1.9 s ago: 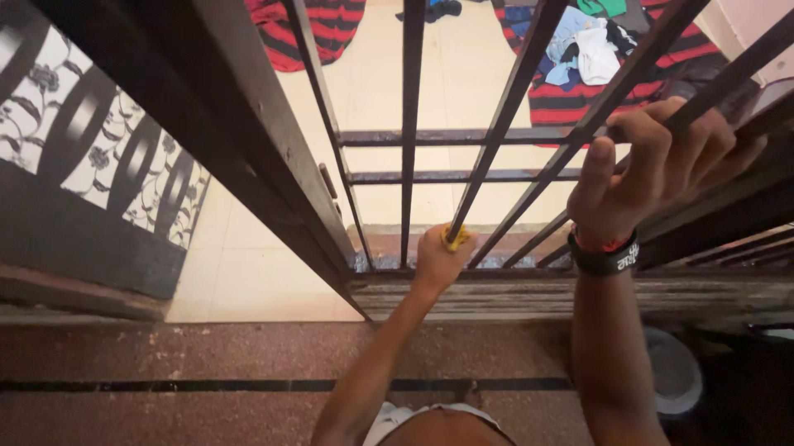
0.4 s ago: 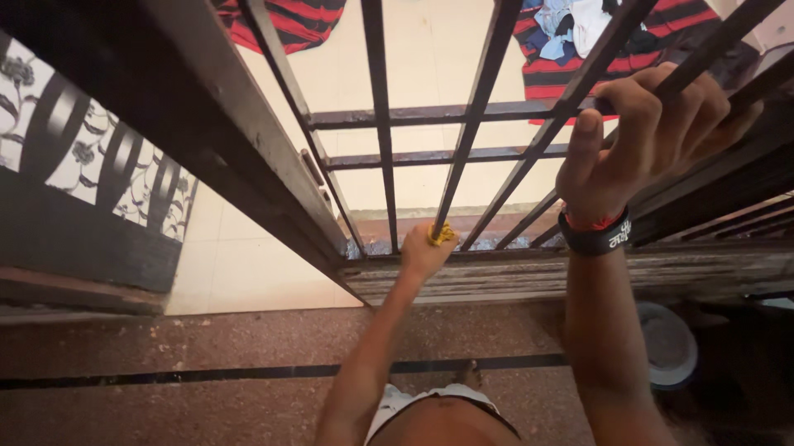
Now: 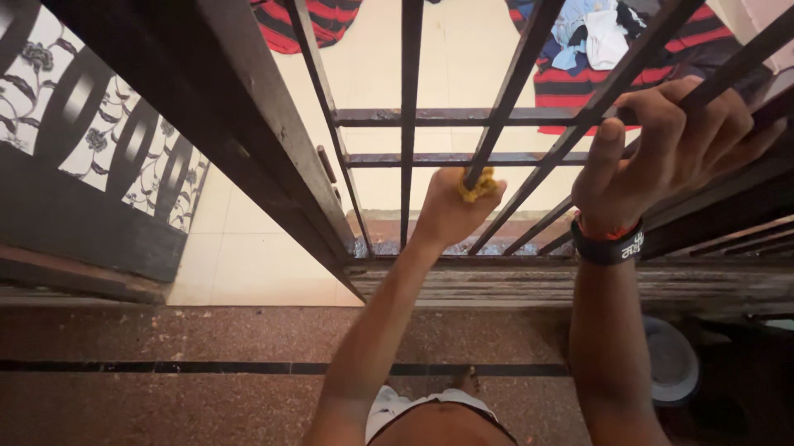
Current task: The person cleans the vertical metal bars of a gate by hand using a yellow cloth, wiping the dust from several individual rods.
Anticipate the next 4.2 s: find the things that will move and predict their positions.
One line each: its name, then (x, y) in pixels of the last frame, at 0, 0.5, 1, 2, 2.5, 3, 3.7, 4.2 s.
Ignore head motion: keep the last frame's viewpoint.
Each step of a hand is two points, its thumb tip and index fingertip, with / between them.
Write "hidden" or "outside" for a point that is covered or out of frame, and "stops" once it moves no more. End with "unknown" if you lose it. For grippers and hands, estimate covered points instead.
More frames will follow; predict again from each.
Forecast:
yellow cloth: (478, 186) (456, 225) (462, 221) (455, 229) (455, 222) (468, 187) (467, 189) (434, 240)
left hand: (504, 187)/(483, 200) (480, 230)/(465, 236) (474, 227)/(467, 230) (476, 230)/(462, 236) (472, 216)/(464, 227) (501, 180)/(492, 203) (495, 178)/(482, 195) (442, 239)/(439, 229)

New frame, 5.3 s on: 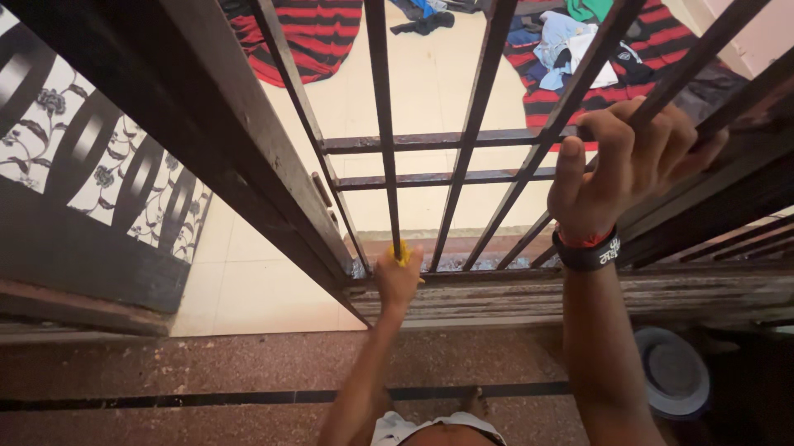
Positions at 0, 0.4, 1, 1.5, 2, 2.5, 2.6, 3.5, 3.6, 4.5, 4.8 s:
yellow cloth: (402, 255) (392, 195) (395, 221) (405, 244) (399, 205) (405, 248) (402, 240) (399, 219) (389, 195) (382, 274) (320, 245)
left hand: (419, 245)/(408, 258) (429, 185)/(422, 204) (415, 211)/(413, 219) (424, 240)/(411, 256) (430, 189)/(412, 213) (423, 245)/(411, 259) (427, 237)/(412, 252) (424, 214)/(411, 233) (424, 192)/(412, 207) (384, 277)/(378, 262) (330, 237)/(308, 219)

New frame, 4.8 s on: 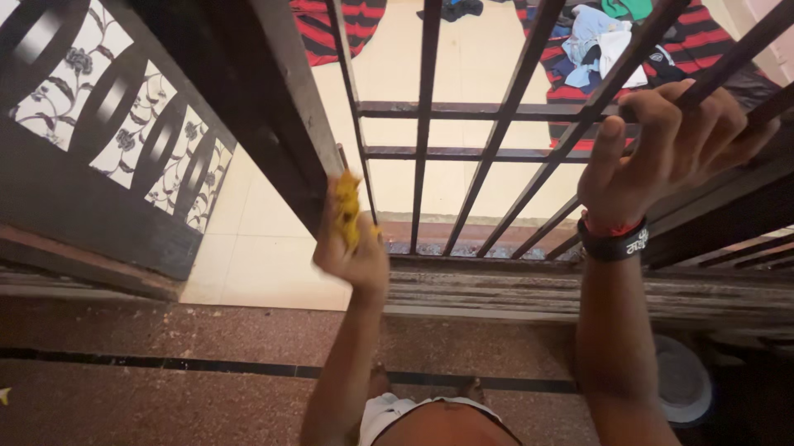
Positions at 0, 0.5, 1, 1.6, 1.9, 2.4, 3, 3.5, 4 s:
yellow cloth: (347, 208) (376, 175) (372, 153) (381, 228) (375, 178) (383, 228) (376, 188) (383, 217) (384, 221)
left hand: (358, 202)/(339, 181) (424, 204)/(358, 159) (382, 166)/(361, 137) (387, 233)/(381, 222) (384, 181)/(371, 163) (389, 233)/(383, 223) (385, 191)/(378, 179) (387, 221)/(378, 202) (387, 230)/(381, 217)

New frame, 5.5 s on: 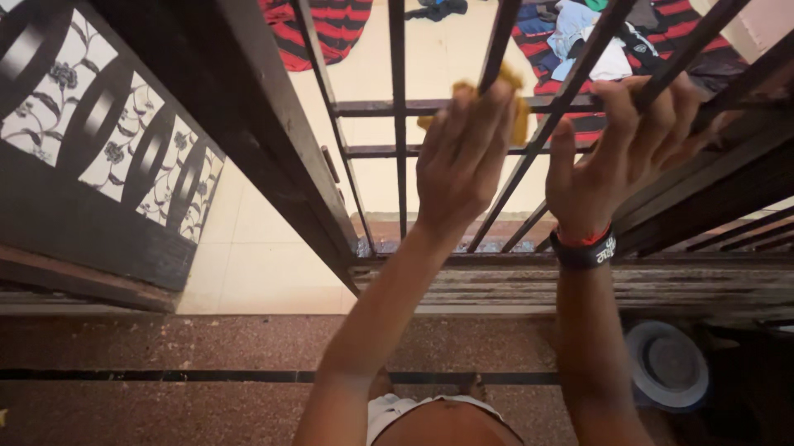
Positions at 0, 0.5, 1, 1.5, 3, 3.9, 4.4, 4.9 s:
yellow cloth: (486, 107) (485, 163) (514, 207) (593, 207) (542, 123) (547, 99) (522, 213) (559, 155)
left hand: (497, 119)/(512, 93) (501, 188)/(499, 161) (534, 221)/(546, 201) (567, 283)/(582, 192) (485, 96)/(497, 65) (496, 92)/(498, 61) (489, 91)/(501, 60) (476, 93)/(498, 63)
right hand: (561, 121)/(597, 94) (528, 204)/(563, 142) (523, 220)/(555, 176) (573, 189)/(628, 159) (547, 115)/(559, 107) (546, 92)/(565, 80) (521, 214)/(527, 209) (569, 157)/(587, 135)

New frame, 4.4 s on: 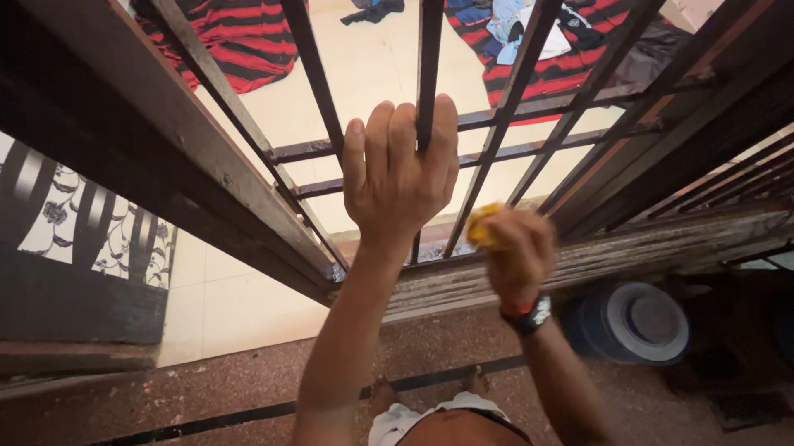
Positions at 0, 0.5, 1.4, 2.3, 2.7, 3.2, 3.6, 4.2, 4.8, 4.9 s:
yellow cloth: (486, 225) (511, 170) (517, 183) (569, 138) (517, 172) (565, 106) (511, 191) (514, 186) (531, 162) (515, 185)
left hand: (431, 124)/(436, 93) (418, 127)/(435, 96) (418, 129)/(435, 94) (417, 125)/(436, 92) (419, 127)/(433, 93) (417, 121)/(434, 94) (415, 130)/(432, 94) stops
right hand: (485, 227)/(490, 221) (521, 169)/(534, 149) (514, 196)/(516, 181) (566, 146)/(595, 146) (515, 183)/(523, 185) (564, 99)/(587, 100) (503, 198)/(511, 199) (522, 198)/(526, 188) (526, 165)/(536, 171) (520, 180)/(541, 181)

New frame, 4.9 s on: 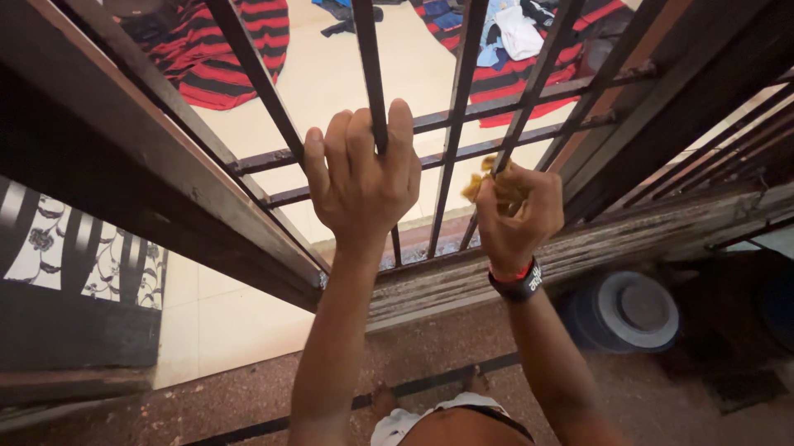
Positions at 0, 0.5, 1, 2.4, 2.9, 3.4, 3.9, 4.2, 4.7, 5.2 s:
yellow cloth: (486, 183) (523, 118) (528, 109) (579, 109) (527, 178) (564, 125) (631, 103) (608, 125) (640, 109) (645, 89)
right hand: (491, 178)/(509, 179) (507, 119)/(531, 126) (526, 108)/(543, 103) (575, 108)/(590, 107) (538, 174)/(546, 175) (577, 123)/(577, 125) (629, 107)/(641, 106) (613, 114)/(630, 100) (639, 98)/(655, 100) (658, 85)/(686, 56)

